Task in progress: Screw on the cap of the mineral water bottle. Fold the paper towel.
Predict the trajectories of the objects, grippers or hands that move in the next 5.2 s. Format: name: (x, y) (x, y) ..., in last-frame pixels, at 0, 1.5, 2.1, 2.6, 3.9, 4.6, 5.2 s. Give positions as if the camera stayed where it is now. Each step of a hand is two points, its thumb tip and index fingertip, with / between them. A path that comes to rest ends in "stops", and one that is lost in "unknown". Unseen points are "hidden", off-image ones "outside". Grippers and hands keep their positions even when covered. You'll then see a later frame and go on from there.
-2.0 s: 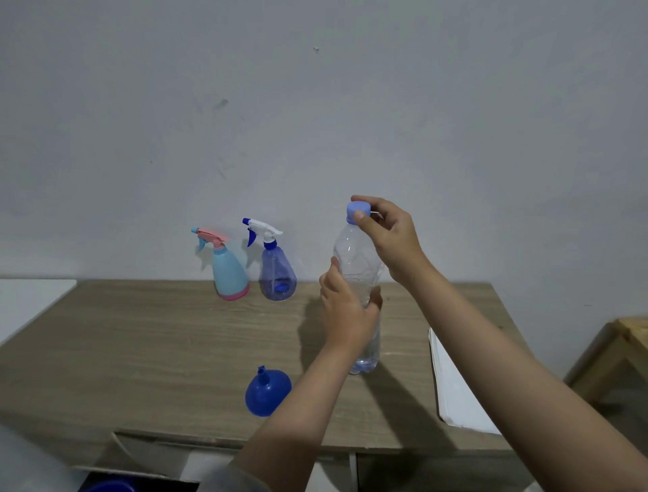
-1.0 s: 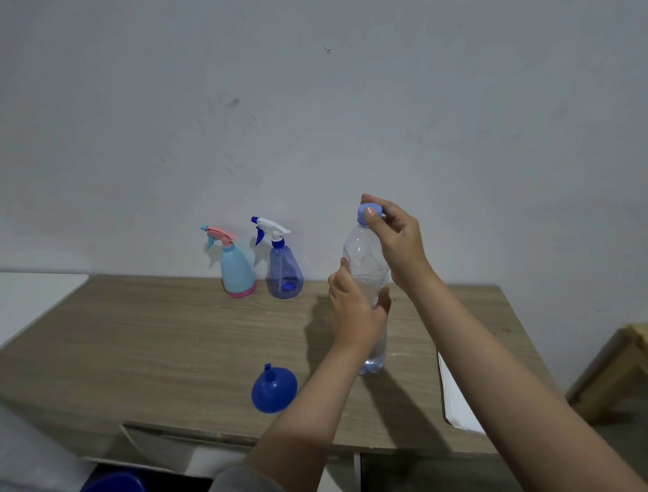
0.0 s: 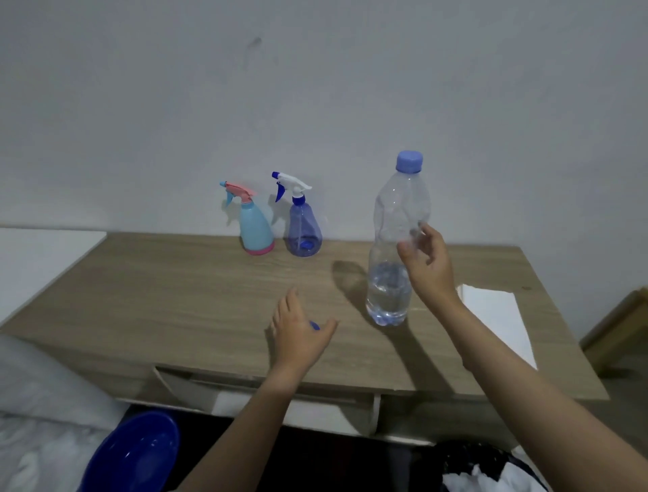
clear plastic water bottle: (396, 241) (419, 181) (417, 186) stops
light blue bottle cap: (409, 161) (434, 119) stops
blue plastic funnel: (314, 326) (358, 238) (358, 241) (357, 247) stops
white paper towel sheet: (499, 323) (499, 323) (499, 323) (499, 323) (499, 323) (499, 323) (556, 284)
left hand: (338, 317)/(294, 287) (370, 248)/(347, 239) (375, 244)/(342, 240) (468, 298)/(466, 289) (467, 328)/(477, 332) (462, 333)/(471, 333) (475, 327)/(481, 331)
right hand: (397, 244)/(416, 227) (390, 223)/(425, 207) (399, 233)/(441, 226) (509, 346)/(517, 344) (478, 355)/(484, 362) (472, 351)/(478, 359) (478, 343)/(490, 352)

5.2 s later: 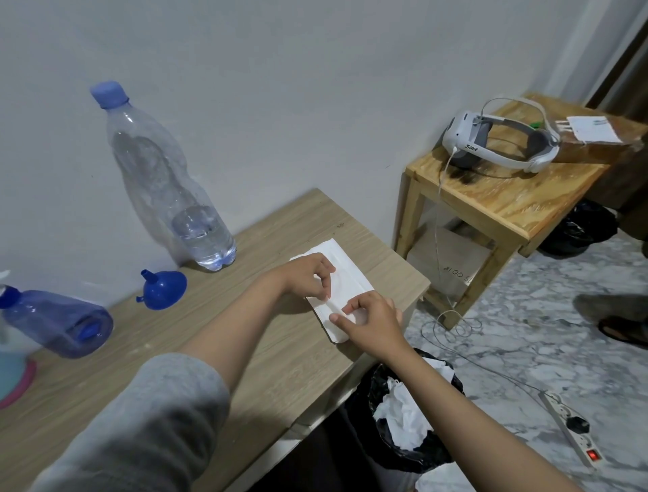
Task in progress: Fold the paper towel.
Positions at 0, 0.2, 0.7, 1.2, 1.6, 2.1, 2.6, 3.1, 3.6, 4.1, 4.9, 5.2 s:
white paper towel sheet: (341, 288) (342, 287) (340, 277) (347, 254) (344, 253) (331, 206) (274, 255) (7, 445) outside outside outside (76, 450)
left hand: (322, 294)/(328, 296) (325, 290)/(331, 293) (319, 252)/(326, 254) (320, 203)/(329, 205) (307, 185)/(319, 190) (293, 172)/(305, 177) (234, 263)/(243, 257) outside outside outside outside (59, 467)/(76, 420)
right hand: (331, 313)/(344, 313) (341, 308)/(347, 311) (361, 278)/(361, 280) (378, 229)/(375, 233) (378, 211)/(373, 211) (371, 193)/(365, 193) (288, 289)/(275, 272) outside outside outside outside outside/(79, 451)

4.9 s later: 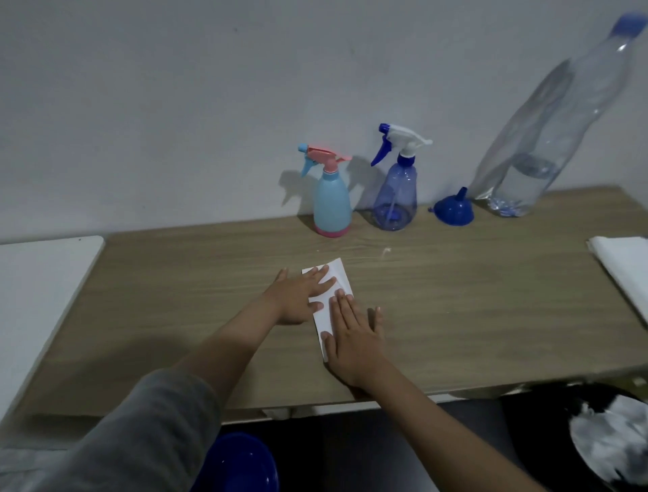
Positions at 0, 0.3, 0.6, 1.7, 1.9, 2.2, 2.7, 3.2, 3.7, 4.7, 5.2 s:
white paper towel sheet: (329, 298) (384, 291) (447, 288) (580, 315) (552, 331) (456, 340) (285, 345) (236, 305) (347, 263) (569, 304) outside
left hand: (323, 301)/(336, 275) (377, 296)/(388, 271) (439, 290)/(449, 266) (576, 317)/(580, 294) (545, 332)/(551, 309) (449, 347)/(457, 320) (278, 360)/(285, 329) (234, 309)/(238, 285) (345, 269)/(345, 248) (558, 309)/(563, 292) outside
right hand: (325, 330)/(335, 295) (385, 323)/(390, 293) (456, 316)/(453, 285) (587, 343)/(589, 314) (559, 365)/(557, 329) (458, 380)/(462, 336) (279, 392)/(293, 355) (240, 328)/(243, 294) (355, 280)/(356, 253) (588, 329)/(579, 300) outside

